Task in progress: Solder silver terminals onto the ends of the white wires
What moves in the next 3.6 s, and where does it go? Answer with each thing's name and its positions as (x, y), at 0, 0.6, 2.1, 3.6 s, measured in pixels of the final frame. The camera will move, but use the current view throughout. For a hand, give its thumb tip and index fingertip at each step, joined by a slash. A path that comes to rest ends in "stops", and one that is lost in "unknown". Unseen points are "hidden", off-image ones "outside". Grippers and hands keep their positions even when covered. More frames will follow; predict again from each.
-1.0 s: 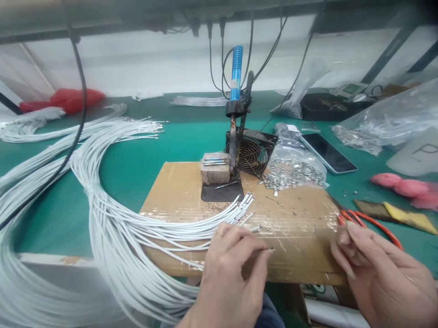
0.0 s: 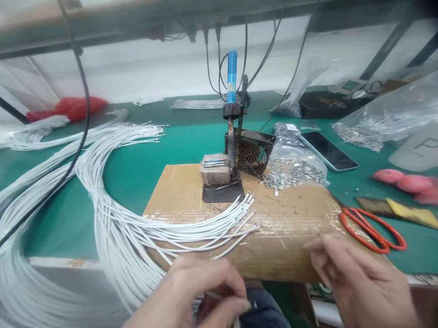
white wire: hidden (219, 258) hidden (241, 262)
thin solder wire: (346, 271) (291, 284) hidden hidden
right hand: (321, 242)/(311, 256) (241, 255)/(234, 250) (246, 237)/(228, 229) (287, 250)/(276, 247)

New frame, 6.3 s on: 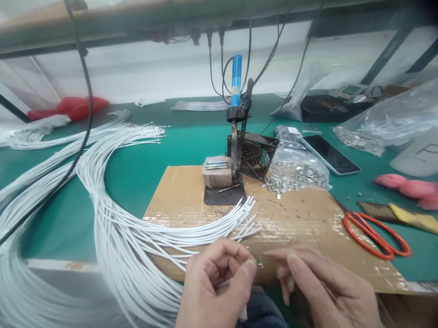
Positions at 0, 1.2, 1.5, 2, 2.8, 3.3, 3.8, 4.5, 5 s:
white wire: (229, 281) (232, 273) (233, 275) (233, 275) (237, 280) (236, 273) (232, 258) (195, 195) (214, 192)
thin solder wire: hidden (329, 290) (324, 294) (320, 295) (315, 297) (359, 257) hidden hidden hidden
left hand: (272, 258)/(251, 270) (262, 258)/(252, 267) (261, 260)/(252, 270) (261, 261)/(251, 269) (268, 269)/(254, 278) (267, 261)/(253, 270) (261, 241)/(246, 253) (207, 185)/(202, 200) (223, 182)/(218, 194)
right hand: (277, 256)/(264, 262) (273, 262)/(268, 271) (267, 270)/(261, 277) (271, 269)/(267, 275) (267, 254)/(275, 292) (363, 227)/(329, 256) (392, 221)/(339, 234) (274, 199)/(280, 199) unknown

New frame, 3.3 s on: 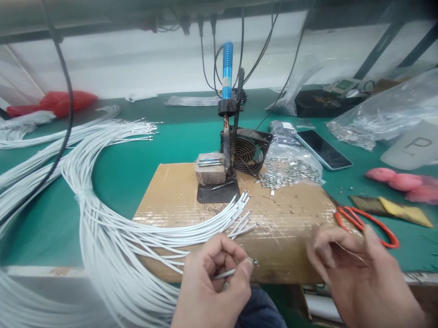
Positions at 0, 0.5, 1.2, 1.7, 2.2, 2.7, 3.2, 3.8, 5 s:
white wire: (227, 273) (223, 258) (185, 194) (206, 191) (206, 200) (218, 219) (206, 199) stops
thin solder wire: (350, 252) hidden hidden hidden (332, 224) (315, 226) (294, 207) (276, 205) (262, 205)
small silver terminal: hidden hidden hidden hidden (269, 200) (265, 198) (250, 196) (232, 195) (229, 193)
left hand: (260, 260)/(245, 269) (253, 240)/(238, 252) (198, 183)/(192, 199) (215, 180)/(211, 192) (223, 186)/(219, 198) (239, 207)/(233, 215) (227, 190)/(221, 198) (228, 194)/(225, 199) (223, 193)/(223, 199)
right hand: (355, 223)/(321, 252) (383, 216)/(331, 229) (269, 196)/(274, 195) unknown

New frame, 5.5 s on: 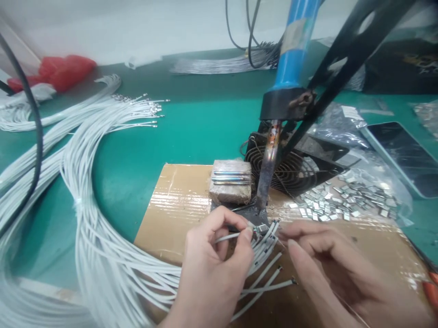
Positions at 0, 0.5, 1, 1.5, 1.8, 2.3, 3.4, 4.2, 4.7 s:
white wire: (228, 237) (229, 227) (229, 220) (230, 220) (230, 220) (230, 220) (229, 221) (230, 224) (230, 225)
thin solder wire: (315, 265) (325, 270) (339, 276) (342, 279) (344, 280) (344, 282) (338, 279) (342, 282) (343, 282)
small silver terminal: (260, 230) (262, 219) (263, 213) (264, 213) (264, 213) (264, 213) (264, 212) (263, 215) (264, 217)
left hand: (245, 231)/(245, 236) (255, 218)/(249, 227) (252, 211)/(249, 220) (251, 211)/(251, 219) (247, 211)/(250, 219) (248, 211)/(250, 217) (248, 213)/(249, 219) (252, 216)/(249, 222) (253, 217)/(250, 225)

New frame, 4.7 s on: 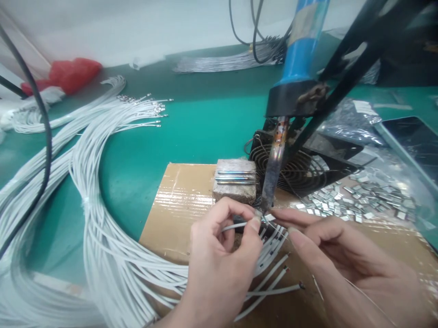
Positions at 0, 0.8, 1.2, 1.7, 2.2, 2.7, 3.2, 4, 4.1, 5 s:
thin solder wire: (357, 290) (351, 288) (352, 288) (350, 287) (350, 286) (349, 287) (348, 287) (343, 282) (342, 282) (340, 286)
right hand: (287, 229)/(294, 256) (282, 229)/(293, 257) (285, 228)/(295, 257) (284, 228)/(294, 255) (284, 228)/(295, 256) (281, 227)/(293, 255) (279, 227)/(291, 251) (282, 230)/(292, 251) (280, 229)/(291, 251) (281, 227)/(291, 244)

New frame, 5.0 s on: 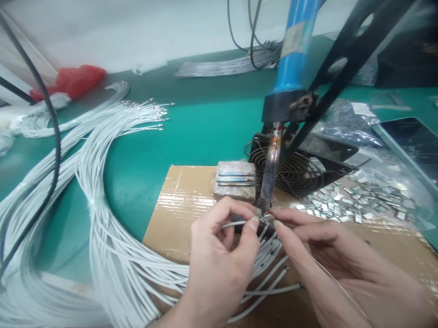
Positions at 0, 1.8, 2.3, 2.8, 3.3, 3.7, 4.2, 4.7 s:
white wire: hidden hidden (245, 309) outside (246, 284) (240, 284) (242, 280) (245, 274)
thin solder wire: (335, 282) hidden hidden outside outside (398, 325) outside outside

